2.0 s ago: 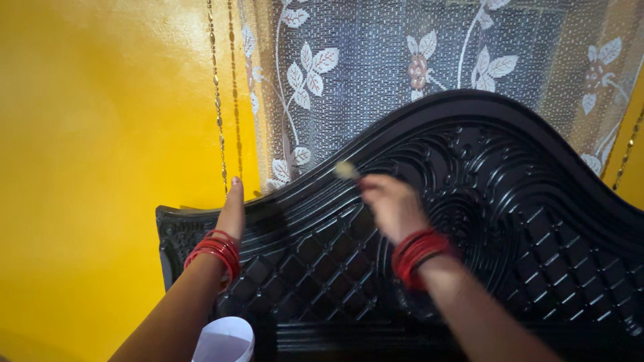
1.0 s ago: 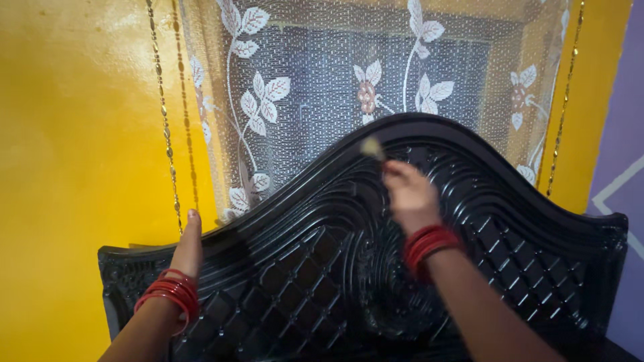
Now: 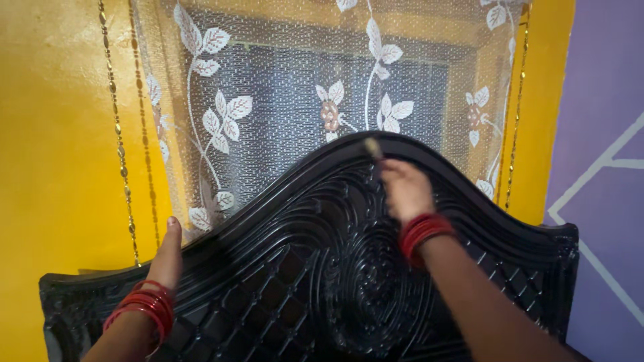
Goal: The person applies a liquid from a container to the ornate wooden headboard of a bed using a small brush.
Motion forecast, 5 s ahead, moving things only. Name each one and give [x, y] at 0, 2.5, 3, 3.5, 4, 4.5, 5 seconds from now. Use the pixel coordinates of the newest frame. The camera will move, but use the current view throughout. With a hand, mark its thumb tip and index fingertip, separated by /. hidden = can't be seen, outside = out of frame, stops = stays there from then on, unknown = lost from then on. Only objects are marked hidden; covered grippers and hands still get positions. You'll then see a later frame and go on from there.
small paintbrush with red-brown handle: [381, 162] [481, 210] [458, 203] [330, 219] [426, 211] [304, 234] [387, 204]
right hand: [382, 173]/[377, 164] [485, 215]/[486, 210] [464, 210]/[463, 203] [342, 230]/[342, 221] [429, 222]/[430, 213] [312, 248]/[312, 234] [394, 216]/[400, 210]

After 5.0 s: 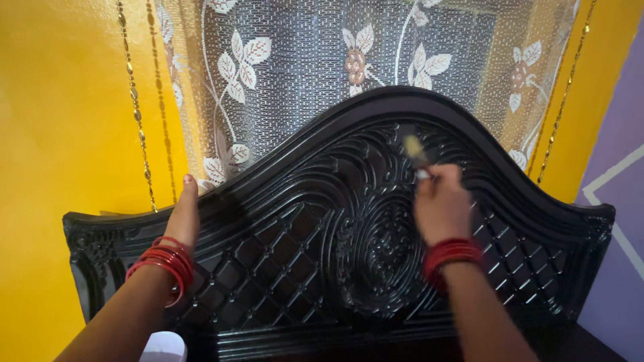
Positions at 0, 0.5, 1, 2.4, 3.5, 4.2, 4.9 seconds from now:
small paintbrush with red-brown handle: [422, 165] [382, 171] [311, 208] [227, 238] outside outside outside
left hand: [186, 179]/[191, 183] [178, 184]/[184, 190] [168, 192]/[174, 195] [89, 233]/[105, 230] [83, 281]/[97, 273] [83, 293]/[89, 287] [87, 280]/[93, 276]
right hand: [428, 179]/[436, 172] [393, 181]/[395, 173] [320, 225]/[321, 214] [230, 257]/[237, 250] outside outside outside

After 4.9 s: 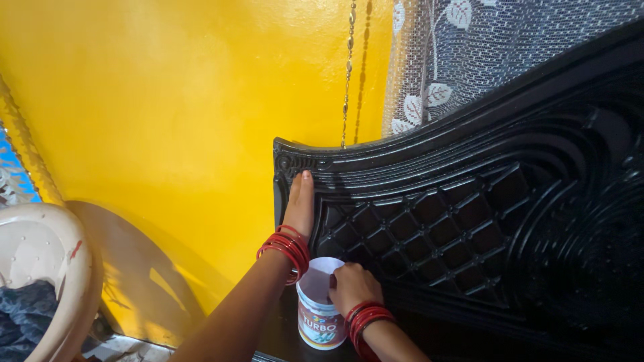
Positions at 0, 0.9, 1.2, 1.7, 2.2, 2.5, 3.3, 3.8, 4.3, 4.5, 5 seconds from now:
small paintbrush with red-brown handle: [333, 282] [331, 208] [317, 203] [417, 208] [409, 222] [386, 222] [440, 220] [501, 203] [600, 213] [513, 200] [630, 190]
left hand: [303, 175]/[301, 172] [283, 174]/[284, 171] [283, 172]/[281, 170] [303, 169]/[300, 164] [308, 169]/[306, 164] [312, 168]/[310, 162] [335, 166]/[329, 160] [362, 164]/[355, 158] [380, 165]/[370, 159] [379, 164]/[369, 156] [382, 159]/[374, 151]
right hand: [334, 290]/[336, 284] [338, 220]/[346, 220] [321, 210]/[330, 211] [425, 232]/[432, 232] [403, 252]/[414, 221] [390, 255]/[391, 225] [448, 258]/[451, 231] [509, 236]/[511, 211] [600, 248]/[605, 231] [519, 234]/[526, 207] outside

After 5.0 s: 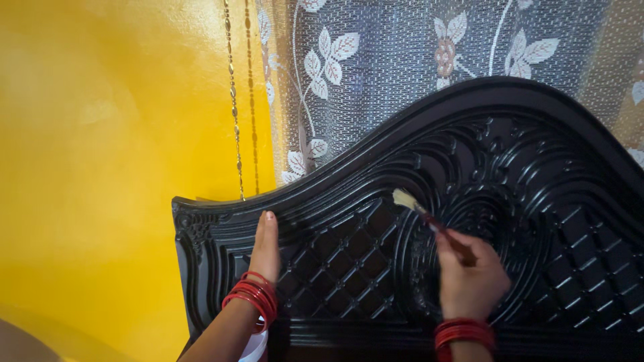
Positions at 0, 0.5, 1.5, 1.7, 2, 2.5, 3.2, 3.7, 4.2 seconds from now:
small paintbrush with red-brown handle: [431, 221] [453, 216] [438, 232] [368, 239] [431, 231] [387, 236] [468, 233] [449, 231] [416, 229]
left hand: [266, 217]/[267, 210] [267, 217]/[268, 212] [273, 223]/[274, 218] [274, 223]/[275, 218] [276, 221]/[275, 215] [301, 205]/[290, 202] [321, 199]/[301, 196] [352, 188]/[327, 184] [357, 187]/[329, 184]
right hand: [441, 238]/[449, 232] [449, 229]/[457, 216] [436, 246]/[442, 239] [369, 254]/[371, 243] [433, 244]/[437, 237] [388, 247]/[388, 238] [469, 244]/[470, 236] [451, 241]/[450, 233] [417, 240]/[416, 232]

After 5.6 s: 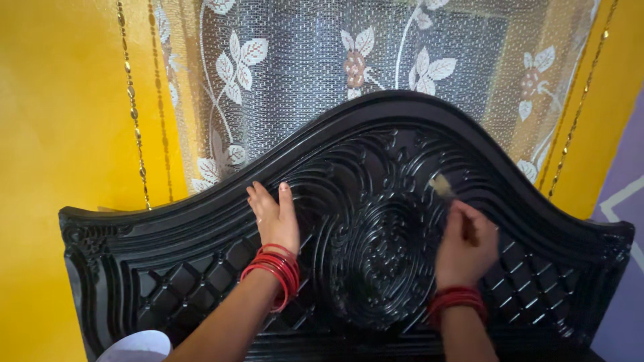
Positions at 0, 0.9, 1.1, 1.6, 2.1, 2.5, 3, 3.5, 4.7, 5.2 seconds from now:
small paintbrush with red-brown handle: [455, 205] [430, 197] [356, 212] [453, 238] [430, 228] [451, 250] [499, 258] [446, 198] [583, 227] [560, 209]
right hand: [450, 207]/[453, 201] [428, 207]/[429, 200] [355, 223]/[354, 215] [452, 241]/[456, 236] [437, 236]/[438, 231] [456, 248]/[457, 241] [507, 262]/[508, 256] [449, 210]/[451, 202] [599, 225]/[596, 223] [574, 209]/[576, 204]

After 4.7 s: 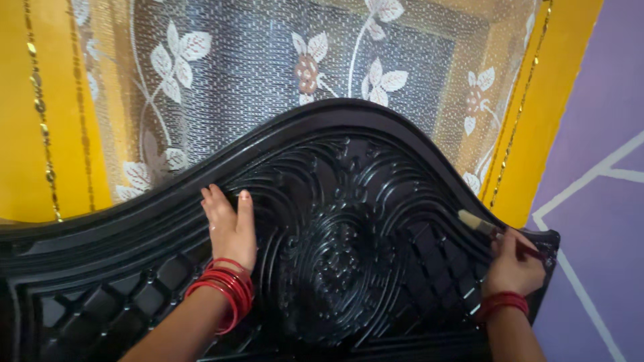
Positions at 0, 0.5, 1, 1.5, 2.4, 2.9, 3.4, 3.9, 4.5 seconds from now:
small paintbrush with red-brown handle: [498, 233] [480, 217] [491, 233] [526, 270] [554, 253] [531, 210] [499, 160] [529, 196] [476, 152]
left hand: [244, 193]/[210, 185] [256, 194]/[222, 183] [273, 197]/[238, 181] [289, 202]/[257, 184] [308, 202]/[278, 183] [309, 202]/[281, 182] [304, 203]/[275, 184] [286, 204]/[264, 182] [280, 190]/[268, 169]
right hand: [510, 231]/[508, 229] [491, 217]/[493, 213] [493, 230]/[495, 227] [530, 271]/[533, 268] [567, 255]/[570, 259] [545, 209]/[544, 208] [514, 155]/[512, 155] [536, 191]/[537, 193] [485, 147]/[490, 147]

